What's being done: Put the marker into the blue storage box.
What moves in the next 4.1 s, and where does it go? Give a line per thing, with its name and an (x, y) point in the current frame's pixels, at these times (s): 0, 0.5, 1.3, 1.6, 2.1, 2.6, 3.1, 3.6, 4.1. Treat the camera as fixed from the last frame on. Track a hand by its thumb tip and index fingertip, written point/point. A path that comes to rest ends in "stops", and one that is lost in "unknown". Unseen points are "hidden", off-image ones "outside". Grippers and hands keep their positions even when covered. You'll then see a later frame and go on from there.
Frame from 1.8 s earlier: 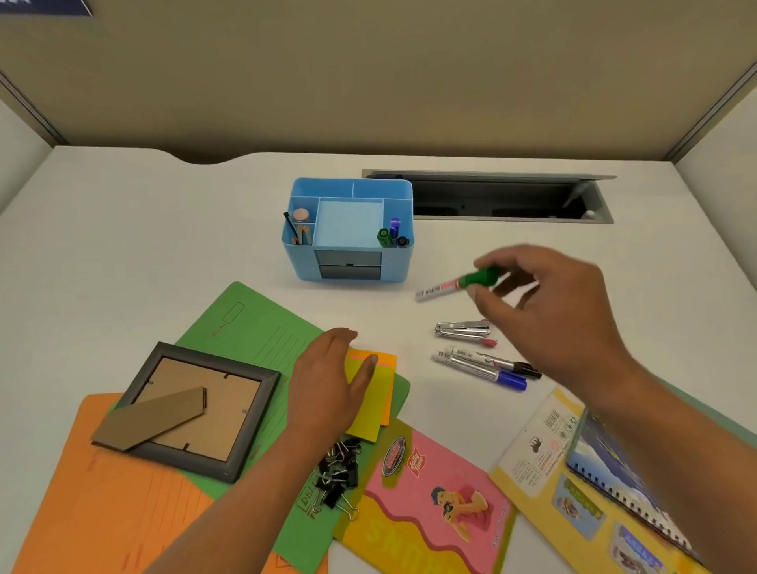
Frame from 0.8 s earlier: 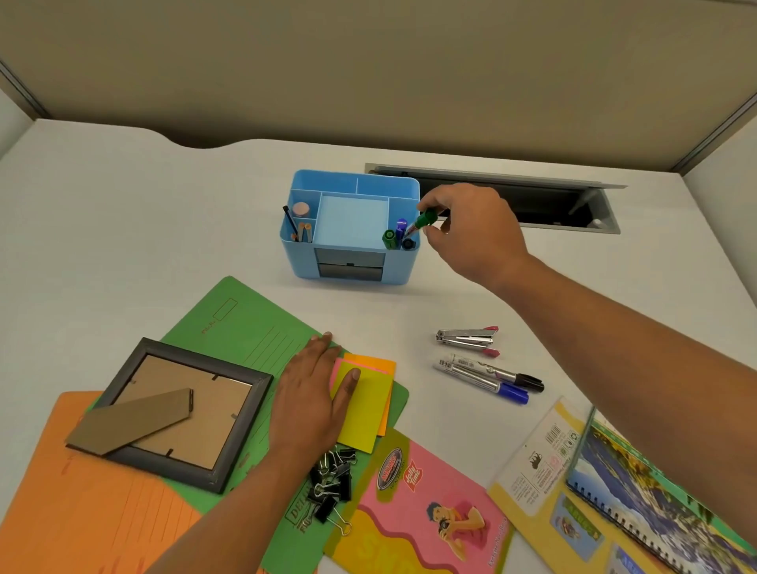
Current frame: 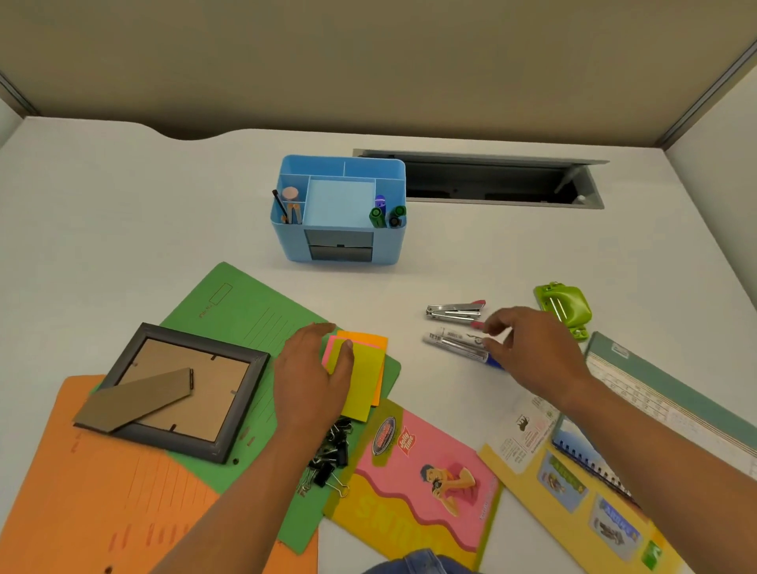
blue-capped marker: (464, 349) (471, 359) (478, 355) (433, 225) (399, 172) (387, 204) (392, 209) stops
left hand: (346, 341)/(333, 325) (405, 359)/(398, 337) (465, 360)/(468, 351) (430, 232)/(432, 203) (389, 161)/(395, 145) (379, 187)/(378, 193) (377, 200)/(377, 188) (409, 374)/(404, 351) (442, 367)/(445, 326)
right hand: (486, 338)/(484, 332) (498, 377)/(503, 365) (467, 359)/(477, 354) (497, 338)/(489, 348) (487, 350)/(488, 352) (487, 354)/(489, 351) (498, 346)/(494, 340) (506, 352)/(503, 338) (482, 356)/(490, 348)

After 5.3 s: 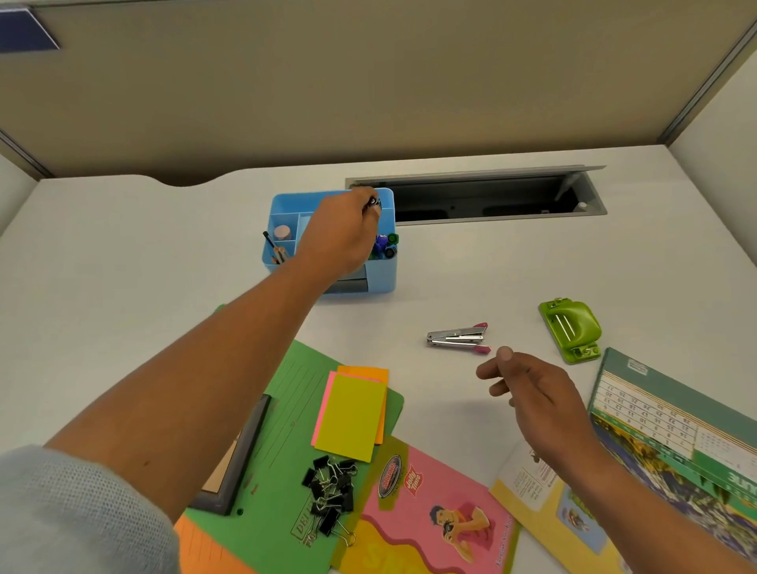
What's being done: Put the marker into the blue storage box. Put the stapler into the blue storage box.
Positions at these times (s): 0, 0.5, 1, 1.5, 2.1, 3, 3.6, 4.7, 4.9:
black-capped marker: (374, 205) (382, 230) stops
silver and pink stapler: (458, 338) (458, 338) (458, 338) (458, 338) (459, 340) (386, 232) (293, 182) (280, 210) (280, 210)
left hand: (375, 201)/(374, 198) (353, 237)/(350, 220) (361, 404)/(341, 374) (361, 429)/(331, 383) (342, 400)/(313, 368) (346, 406)/(322, 358) (342, 404)/(320, 356) (349, 401)/(319, 359) (344, 401)/(314, 355)
right hand: (509, 349)/(481, 371) (490, 347)/(476, 368) (469, 422)/(470, 394) (471, 431)/(471, 406) (480, 352)/(473, 320) (410, 239)/(394, 207) (325, 168)/(292, 165) (328, 185)/(293, 195) (315, 196)/(293, 189)

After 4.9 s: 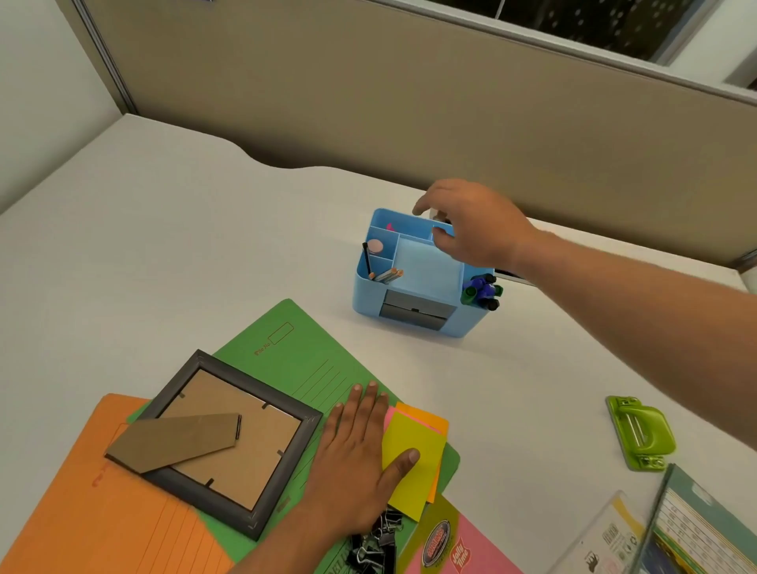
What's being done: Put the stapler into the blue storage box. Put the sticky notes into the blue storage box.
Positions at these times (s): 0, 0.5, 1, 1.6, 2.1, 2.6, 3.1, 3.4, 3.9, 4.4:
yellow sticky note pad: (413, 462) (413, 462) (413, 462) (418, 474) (440, 469) (469, 393) (503, 214) (476, 231) (462, 241) (460, 248)
left hand: (413, 449)/(384, 385) (398, 481)/(377, 431) (397, 485)/(372, 445) (398, 487)/(385, 468) (419, 455)/(401, 423) (415, 387)/(425, 395) (387, 379)/(374, 341) (396, 375)/(370, 340) (407, 374)/(371, 333) (390, 427)/(368, 401)
right hand: (439, 226)/(416, 213) (506, 470)/(511, 449) (441, 502)/(444, 477) (429, 487)/(449, 483) (460, 486)/(465, 495) (499, 429)/(502, 413) (542, 210)/(528, 197) (497, 214)/(480, 208) (486, 234)/(468, 231) (498, 398)/(494, 389)

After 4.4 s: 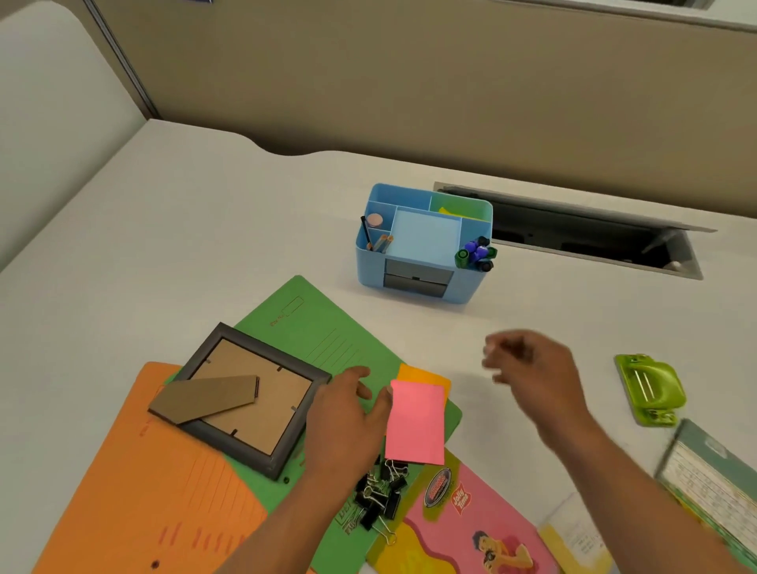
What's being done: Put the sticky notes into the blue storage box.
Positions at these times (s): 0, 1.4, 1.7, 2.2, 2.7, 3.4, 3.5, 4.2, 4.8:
pink sticky note pad: (416, 421) (470, 362) (506, 202) (465, 194) (455, 206) (463, 214) stops
orange sticky note pad: (427, 378) (427, 378) (427, 378) (427, 378) (427, 378) (427, 378) (427, 378) (444, 419) (454, 361)
left hand: (389, 382)/(370, 361) (371, 381)/(387, 358) (385, 371)/(389, 339) (382, 375)/(390, 341) (382, 375)/(391, 340) (387, 396)/(384, 368) (389, 401)/(383, 380) (423, 413)/(414, 428) (433, 377)/(433, 385)
right hand: (491, 353)/(486, 344) (504, 366)/(499, 357) (533, 186)/(528, 176) (470, 167)/(462, 173) (465, 200)/(446, 191) (482, 381)/(468, 376) (482, 408)/(469, 404) (447, 411)/(459, 406) (465, 387)/(473, 372)

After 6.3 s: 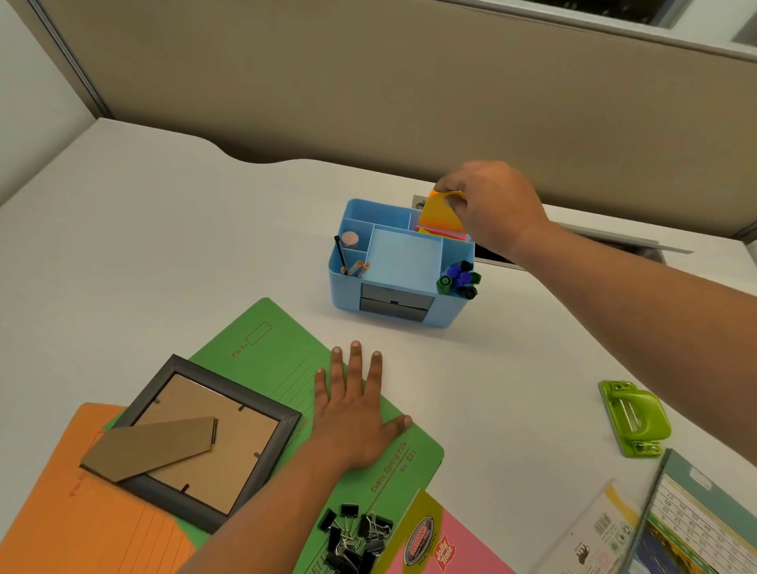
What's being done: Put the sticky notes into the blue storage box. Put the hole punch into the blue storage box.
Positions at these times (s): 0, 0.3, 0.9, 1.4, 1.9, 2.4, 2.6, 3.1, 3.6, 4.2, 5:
orange sticky note pad: (442, 214) (442, 219) (445, 233) stops
green hole punch: (636, 418) (636, 418) (636, 418) (636, 418) (638, 416) (635, 419) (635, 419) (614, 381) (506, 251) (407, 236) (405, 246)
right hand: (449, 191)/(437, 181) (446, 203)/(435, 191) (496, 253)/(494, 228) (495, 501)/(493, 473) (632, 428)/(667, 403) (641, 426)/(650, 428) (640, 425)/(655, 430) (622, 385)/(645, 399) (520, 253)/(536, 246) (411, 238)/(423, 225) (403, 246)/(417, 233)

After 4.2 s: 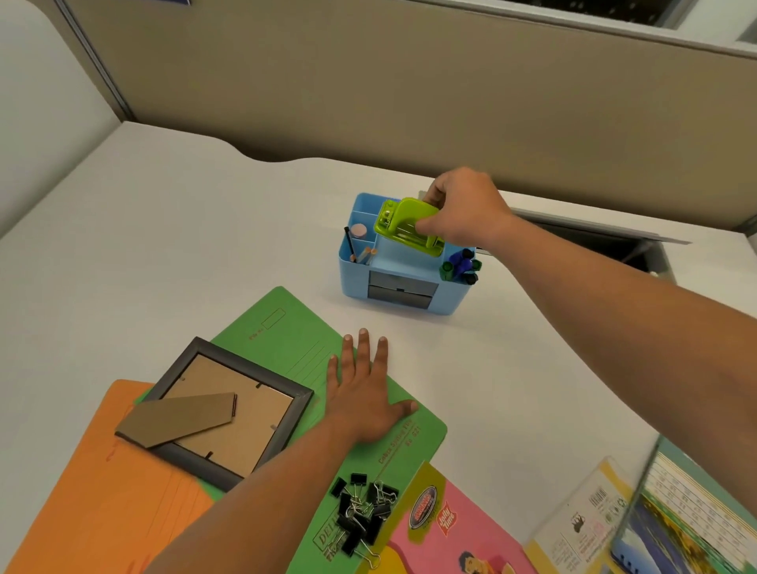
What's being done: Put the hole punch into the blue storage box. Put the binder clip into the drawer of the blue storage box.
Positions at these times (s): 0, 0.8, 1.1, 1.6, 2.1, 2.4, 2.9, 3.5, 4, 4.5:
left hand: (416, 398)/(380, 333) (416, 397)/(380, 332) (416, 398)/(380, 333) (415, 398)/(381, 333) (415, 400)/(381, 334) (416, 400)/(380, 335) (419, 400)/(383, 338) (409, 319)/(407, 314) (410, 277)/(414, 293) (414, 273)/(419, 292)
right hand: (415, 228)/(427, 216) (408, 236)/(422, 223) (408, 236)/(421, 222) (408, 235)/(419, 221) (429, 195)/(438, 181) (513, 264)/(524, 256) (531, 488)/(540, 461) (535, 495)/(538, 461) stops

